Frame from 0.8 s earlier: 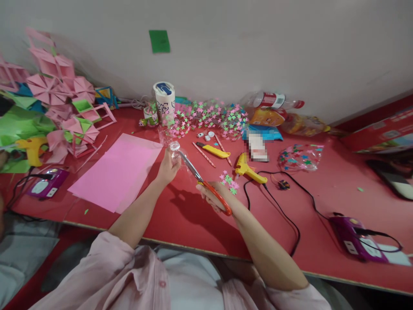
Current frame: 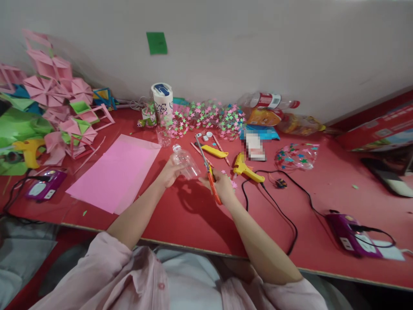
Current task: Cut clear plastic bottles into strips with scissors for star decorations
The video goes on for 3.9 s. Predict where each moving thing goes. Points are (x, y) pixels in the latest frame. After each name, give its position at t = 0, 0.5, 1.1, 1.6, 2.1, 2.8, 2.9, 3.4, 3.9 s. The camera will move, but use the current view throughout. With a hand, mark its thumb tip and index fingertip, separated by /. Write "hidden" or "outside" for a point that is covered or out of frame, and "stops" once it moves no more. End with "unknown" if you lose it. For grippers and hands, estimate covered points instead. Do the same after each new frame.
orange-handled scissors: (209, 171) (200, 176) (195, 178) (203, 180) (201, 184) (198, 184) stops
cut clear plastic bottle: (185, 163) (189, 171) (187, 169) (166, 154) stops
left hand: (188, 163)/(184, 153) (191, 163)/(192, 162) (195, 168)/(192, 165) (169, 152)/(165, 148) (167, 150)/(162, 147) (172, 151)/(165, 147) (172, 151)/(166, 147) (171, 151)/(165, 146) (170, 151)/(163, 144)
right hand: (198, 176)/(210, 180) (200, 183)/(206, 182) (196, 184)/(202, 183) (194, 191)/(204, 191) (193, 191)/(205, 199) (190, 190)/(199, 198) stops

